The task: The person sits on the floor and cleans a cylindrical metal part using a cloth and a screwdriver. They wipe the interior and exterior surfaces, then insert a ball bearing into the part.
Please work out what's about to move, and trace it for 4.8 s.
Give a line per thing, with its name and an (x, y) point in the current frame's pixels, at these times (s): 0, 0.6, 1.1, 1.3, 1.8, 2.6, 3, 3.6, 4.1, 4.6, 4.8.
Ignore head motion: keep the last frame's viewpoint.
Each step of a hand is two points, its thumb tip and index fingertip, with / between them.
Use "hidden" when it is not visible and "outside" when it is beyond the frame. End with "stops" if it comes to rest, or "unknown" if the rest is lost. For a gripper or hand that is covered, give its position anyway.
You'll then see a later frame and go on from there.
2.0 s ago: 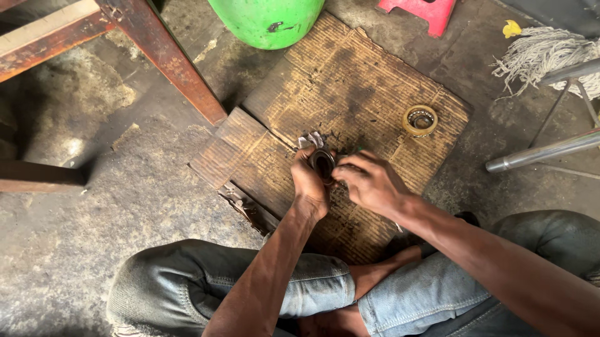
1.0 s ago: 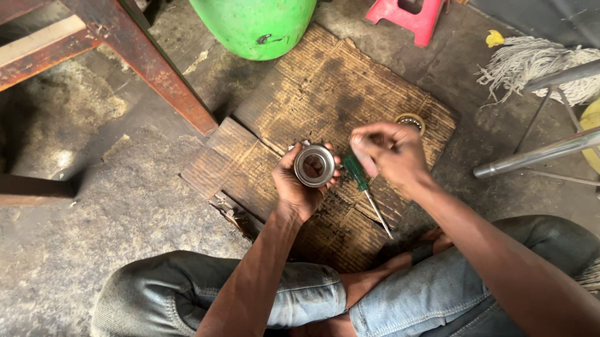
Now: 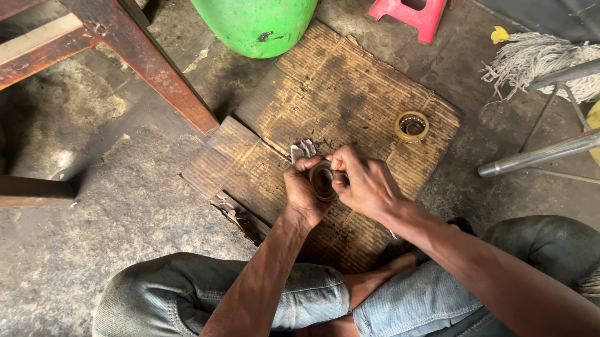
cylindrical metal part: (322, 181) (323, 183) (323, 185) (323, 190) (323, 191) (322, 181) (321, 183) (320, 186) (315, 177) (308, 179) (309, 176)
left hand: (311, 162)/(327, 160) (317, 160)/(330, 164) (318, 158)/(330, 163) (315, 164)/(331, 171) (315, 162)/(337, 168) (316, 161)/(330, 165) (321, 161)/(331, 165) (319, 153)/(334, 162) (302, 154)/(321, 156) (299, 157)/(315, 161) (296, 154)/(315, 155)
right hand: (338, 174)/(338, 160) (334, 178)/(329, 152) (336, 180)/(331, 156) (336, 175)/(330, 160) (331, 177)/(331, 165) (325, 187)/(336, 155) (325, 191)/(335, 158) (341, 190)/(335, 183) (346, 185)/(329, 181) (327, 185)/(317, 188) (346, 167)/(335, 166)

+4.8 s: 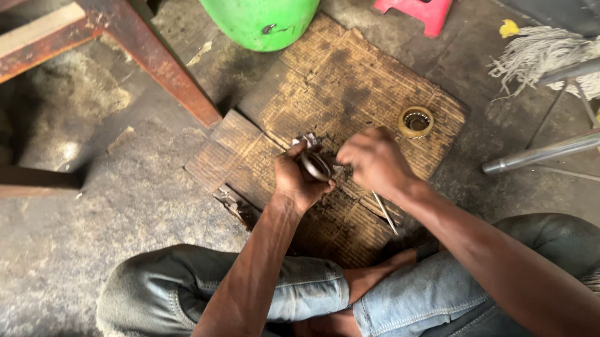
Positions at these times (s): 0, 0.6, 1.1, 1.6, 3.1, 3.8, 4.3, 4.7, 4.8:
cylindrical metal part: (315, 167) (342, 155) (323, 155) (320, 152) (338, 166) (324, 161) (327, 159) stops
reddish piece of sandpaper cloth: hidden (369, 153) (379, 147) (381, 146) (369, 138) (344, 173) (360, 156) (375, 141) (371, 147)
left hand: (302, 145)/(322, 146) (324, 135)/(350, 140) (304, 128)/(341, 137) (299, 129)/(339, 134) (334, 139)/(357, 150) (304, 147)/(333, 141) (306, 149)/(331, 141) (312, 144)/(343, 141) (311, 143)/(342, 140)
right hand: (353, 158)/(342, 157) (363, 135)/(357, 127) (375, 117)/(356, 124) (375, 116)/(369, 134) (372, 117)/(363, 129) (345, 143)/(358, 159) (351, 135)/(355, 146) (376, 115)/(373, 132) (375, 122)/(368, 138)

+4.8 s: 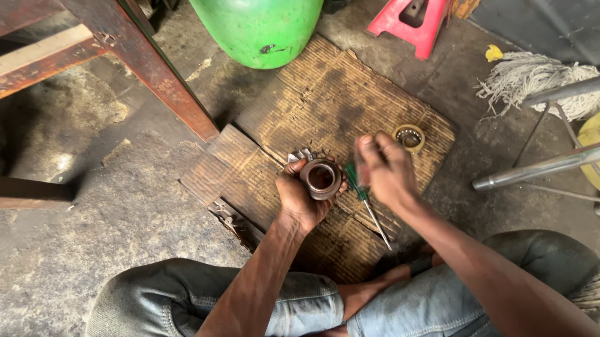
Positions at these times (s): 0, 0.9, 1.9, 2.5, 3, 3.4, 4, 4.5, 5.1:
cylindrical metal part: (321, 179) (311, 172) (332, 188) (327, 190) (319, 179) (325, 181) (316, 182) (325, 187) (330, 189)
reddish piece of sandpaper cloth: (360, 163) (328, 177) (330, 179) (348, 162) (364, 147) (350, 157) (331, 170) (331, 164) (331, 175)
left hand: (302, 159)/(332, 156) (288, 163)/(314, 154) (318, 167)/(339, 169) (314, 168)/(338, 172) (299, 159)/(333, 160) (309, 159)/(335, 161) (303, 161)/(329, 165) (311, 163)/(341, 168) (322, 167)/(342, 169)
right hand: (364, 139)/(357, 154) (334, 151)/(328, 167) (321, 159)/(334, 174) (319, 160)/(333, 172) (358, 143)/(365, 138) (347, 164)/(341, 147) (332, 168)/(337, 164) (336, 165)/(336, 163) (337, 169)/(329, 173)

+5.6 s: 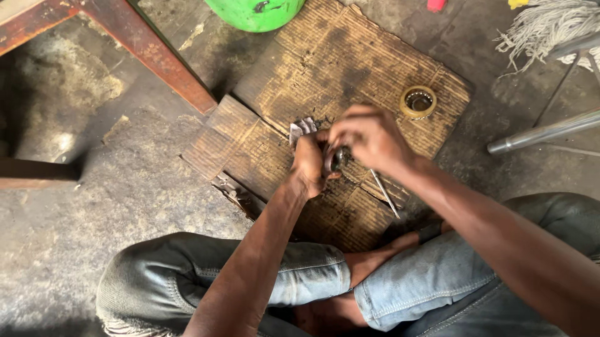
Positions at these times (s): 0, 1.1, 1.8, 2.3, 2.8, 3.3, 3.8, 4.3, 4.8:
cylindrical metal part: (334, 158) (333, 166) (319, 148) (331, 160) (330, 156) (322, 153) (318, 151) (318, 152) (323, 155)
reddish piece of sandpaper cloth: hidden hidden (349, 123) (360, 116) (356, 125) (339, 136) (338, 140) (338, 143) (337, 147)
left hand: (327, 135)/(343, 142) (313, 135)/(340, 142) (295, 117)/(323, 126) (336, 135)/(343, 135) (335, 133)/(344, 135) (310, 123)/(330, 133) (291, 115)/(324, 131) (280, 113)/(324, 132) (293, 113)/(320, 136)
right hand: (341, 140)/(328, 149) (334, 140)/(328, 143) (351, 122)/(348, 118) (359, 114)/(357, 96) (352, 130)/(349, 106) (337, 142)/(333, 133) (341, 148)/(325, 155) (343, 146)/(328, 146) (336, 151)/(333, 149)

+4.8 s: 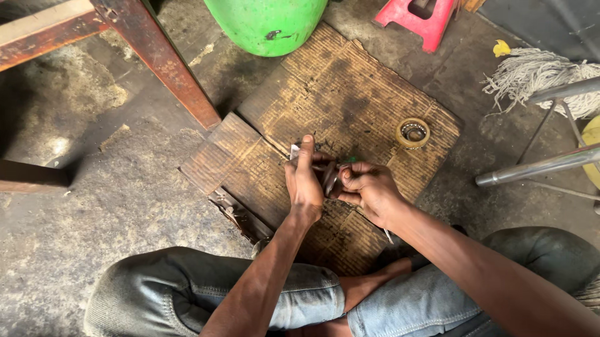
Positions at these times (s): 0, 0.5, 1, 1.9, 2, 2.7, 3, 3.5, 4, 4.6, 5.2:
cylindrical metal part: (329, 178) (327, 177) (329, 178) (337, 181) (341, 177) (336, 172) (324, 176) (327, 175) (318, 167) (322, 164) (324, 171)
reddish piece of sandpaper cloth: (342, 170) hidden hidden hidden hidden hidden hidden hidden (363, 154) (358, 145) hidden
left hand: (303, 136)/(326, 159) (305, 134)/(327, 157) (317, 135)/(331, 154) (324, 133)/(334, 149) (334, 136)/(341, 147) (324, 134)/(336, 153) (312, 137)/(326, 154) (313, 126)/(326, 162) (298, 130)/(328, 144) (297, 125)/(340, 157) (327, 146)/(338, 178)
right hand: (340, 174)/(338, 172) (344, 170)/(342, 168) (345, 172)/(332, 170) (342, 169)/(341, 163) (346, 177)/(346, 165) (349, 167)/(347, 161) (342, 178)/(330, 179) (346, 182)/(332, 184) (362, 152)/(357, 137) (363, 149)/(357, 135) (342, 173)/(327, 181)

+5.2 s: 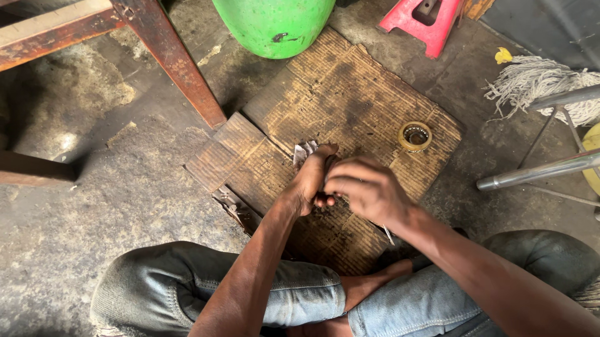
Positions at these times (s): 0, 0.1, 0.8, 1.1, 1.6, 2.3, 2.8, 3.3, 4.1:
reddish piece of sandpaper cloth: hidden hidden hidden (379, 145) (365, 151) (352, 163) (361, 175) (349, 173) (349, 165)
left hand: (332, 146)/(343, 177) (332, 150)/(344, 173) (329, 152)/(349, 179) (332, 144)/(362, 181) (323, 148)/(359, 169) (317, 139)/(351, 179) (320, 150)/(348, 166) (327, 152)/(345, 173) (325, 146)/(349, 172)
right hand: (347, 173)/(332, 180) (350, 167)/(334, 172) (351, 164)/(337, 167) (373, 142)/(363, 134) (364, 149)/(363, 145) (357, 165)/(351, 149) (356, 160)/(352, 155) (345, 159)/(354, 162) (346, 158)/(356, 161)

